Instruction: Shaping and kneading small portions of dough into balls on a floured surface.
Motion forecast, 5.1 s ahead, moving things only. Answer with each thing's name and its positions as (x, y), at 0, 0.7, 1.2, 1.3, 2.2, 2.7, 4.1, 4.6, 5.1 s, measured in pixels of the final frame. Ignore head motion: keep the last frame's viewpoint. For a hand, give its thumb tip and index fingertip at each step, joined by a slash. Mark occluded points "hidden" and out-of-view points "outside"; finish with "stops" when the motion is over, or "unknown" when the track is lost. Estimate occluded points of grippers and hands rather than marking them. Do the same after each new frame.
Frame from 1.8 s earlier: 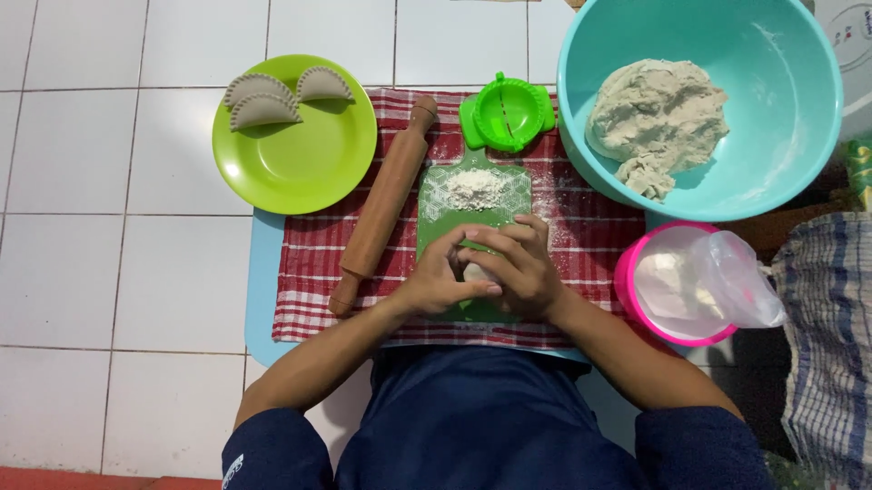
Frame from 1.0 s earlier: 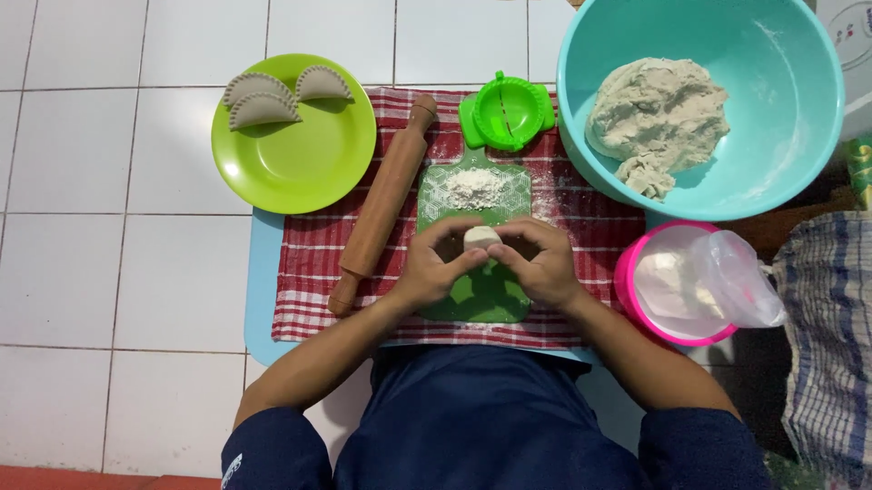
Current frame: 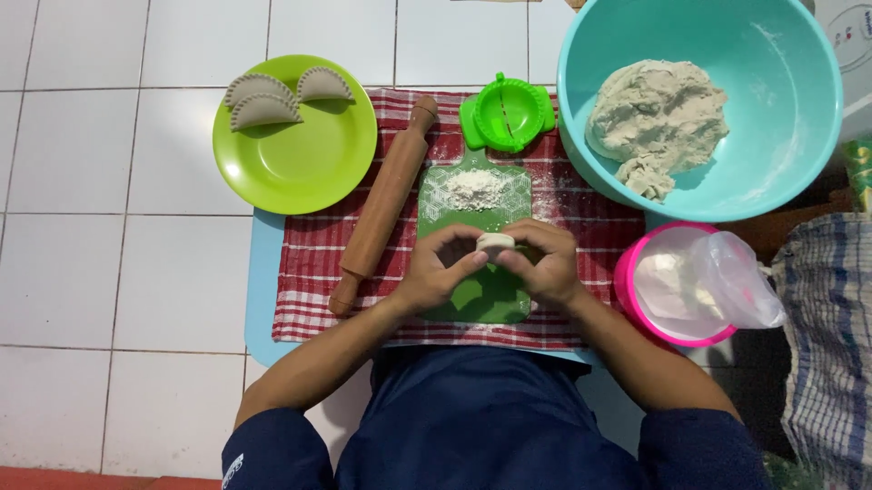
small piece of white dough: (495, 244) (489, 245) (486, 239) (488, 243) (488, 253) (496, 261) (489, 260) stops
left hand: (484, 255)/(485, 233) (482, 248)/(483, 234) (477, 243)/(478, 227) (480, 247)/(482, 222) (483, 253)/(483, 244) (487, 256)/(490, 257) (485, 259)/(469, 284) (485, 268)/(464, 290) (486, 256)/(476, 271)
right hand: (492, 253)/(493, 246) (491, 248)/(489, 251) (488, 247)/(489, 223) (493, 244)/(491, 226) (478, 269)/(487, 258) (484, 271)/(506, 284) (492, 265)/(502, 277) (481, 274)/(507, 300) (484, 266)/(506, 286)

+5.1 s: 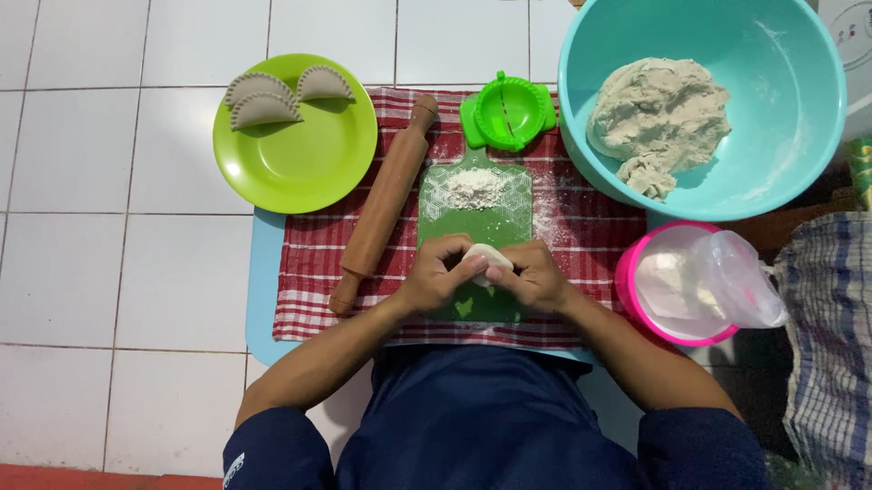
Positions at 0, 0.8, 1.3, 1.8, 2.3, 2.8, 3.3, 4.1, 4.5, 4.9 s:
small piece of white dough: (486, 260) (493, 270) (491, 275) (493, 268) (484, 279) (483, 267) (484, 268) (488, 252) stops
left hand: (486, 255)/(476, 270) (492, 279)/(474, 287) (489, 271)/(463, 294) (483, 263)/(467, 285) (487, 267)/(485, 268) (482, 250)/(484, 248) (483, 247)/(482, 254) stops
right hand: (484, 265)/(506, 285) (486, 287)/(498, 290) (481, 283)/(501, 301) (494, 265)/(503, 292) (486, 274)/(512, 300) (483, 259)/(491, 274) (487, 257)/(491, 268) (485, 260)/(495, 263) (484, 258)/(493, 263) (497, 248)/(493, 260)

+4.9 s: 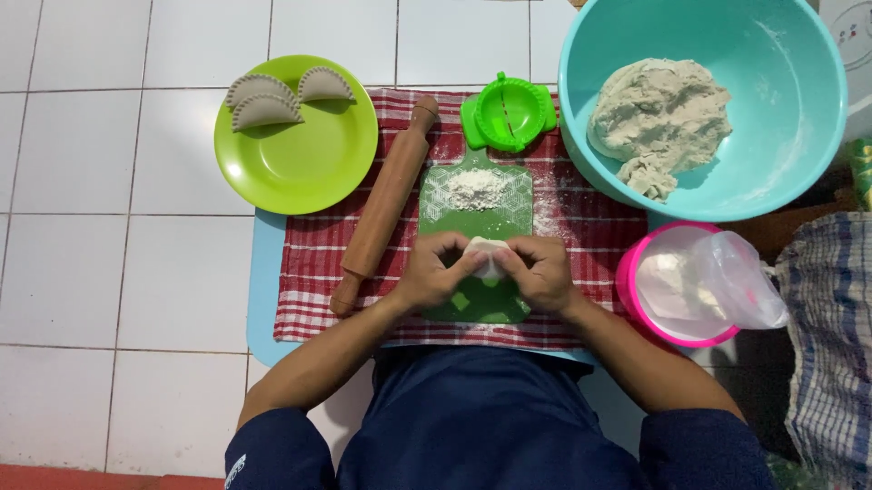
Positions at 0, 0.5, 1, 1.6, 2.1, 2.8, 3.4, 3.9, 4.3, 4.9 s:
small piece of white dough: (488, 255) (488, 255) (488, 259) (488, 258) (488, 258) (486, 256) (486, 249) (493, 257) (492, 252) (502, 266)
left hand: (485, 249)/(481, 256) (490, 250)/(483, 255) (490, 258)/(480, 261) (489, 259)/(480, 261) (490, 261)/(481, 261) (489, 257)/(485, 259) (485, 249)/(486, 241) (486, 250)/(480, 256) (482, 252)/(483, 249) (501, 263)/(486, 268)

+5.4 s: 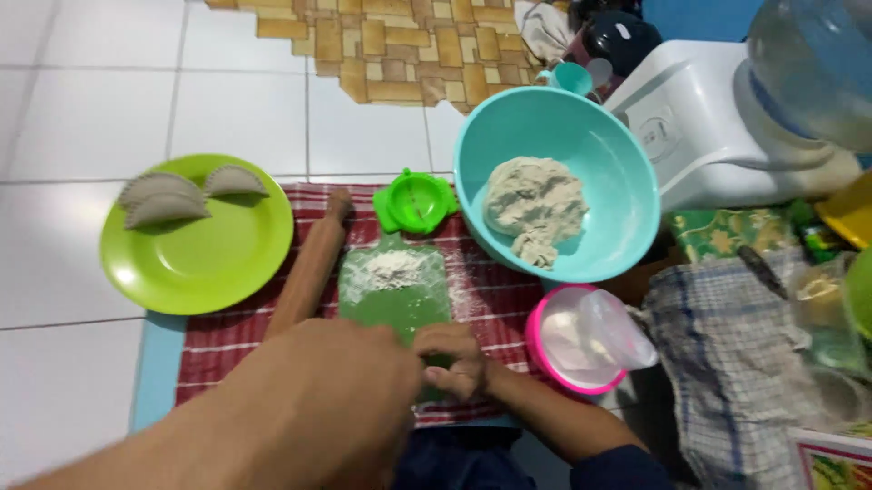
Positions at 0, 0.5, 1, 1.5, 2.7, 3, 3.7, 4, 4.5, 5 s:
small piece of white dough: (441, 338) (451, 340) (418, 325) (409, 324) (411, 310) (414, 317) (411, 340) (418, 326) (417, 339) (418, 324)
left hand: (378, 433)/(373, 415) (447, 359)/(433, 343) (411, 320)/(418, 313) (407, 315)/(408, 313) (405, 312)/(405, 307) (410, 319)/(410, 313) (413, 335)/(413, 322) (407, 327)/(411, 327) (416, 340)/(414, 324) (409, 324)/(404, 331)
right hand: (425, 372)/(411, 361) (463, 345)/(456, 347) (415, 329)/(418, 332) (412, 326)/(412, 324) (414, 323)/(412, 300) (414, 322)/(415, 318) (417, 336)/(412, 343) (421, 324)/(420, 325) (420, 327)/(425, 347) (419, 323)/(421, 329)

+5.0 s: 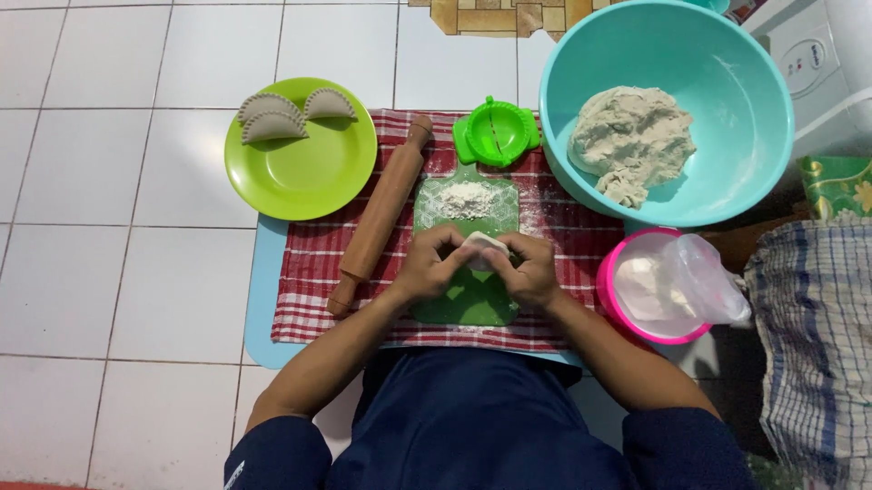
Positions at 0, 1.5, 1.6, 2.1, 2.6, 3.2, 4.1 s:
small piece of white dough: (484, 248) (476, 268) (476, 271) (489, 261) (483, 257) stops
left hand: (475, 246)/(470, 253) (479, 257)/(466, 269) (476, 259)/(462, 280) (482, 254)/(478, 252) (474, 248)/(470, 263) (477, 249)/(482, 247) (472, 240)/(477, 227)
right hand: (485, 248)/(487, 254) (478, 257)/(493, 275) (478, 261)/(493, 281) (475, 261)/(489, 270) (486, 248)/(499, 270) (491, 247)/(501, 276) (487, 241)/(485, 231)

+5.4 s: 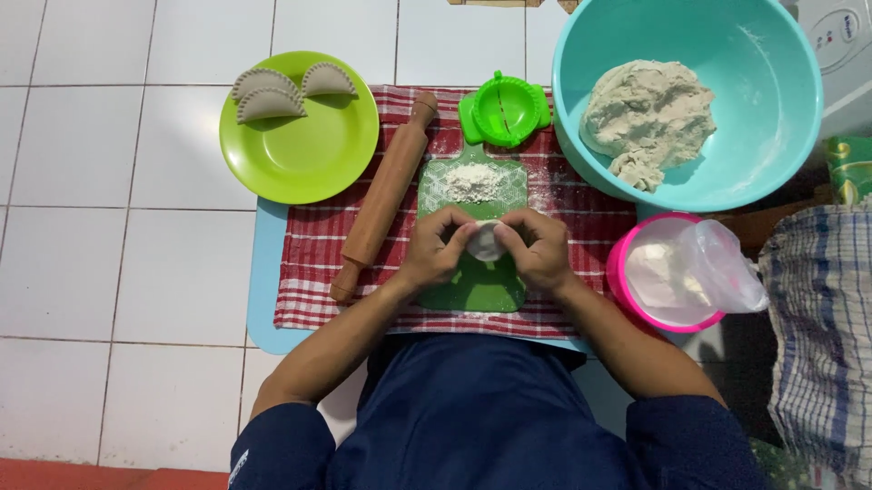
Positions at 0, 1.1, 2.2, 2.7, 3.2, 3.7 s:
left hand: (475, 224)/(479, 225) (489, 242)/(484, 231) (489, 246)/(475, 248) (475, 227)/(459, 261) (492, 253)/(476, 266) (487, 254)/(475, 287)
right hand: (496, 225)/(492, 224) (500, 230)/(500, 229) (489, 236)/(491, 249) (489, 240)/(506, 266) (498, 233)/(510, 260) (502, 241)/(510, 267)

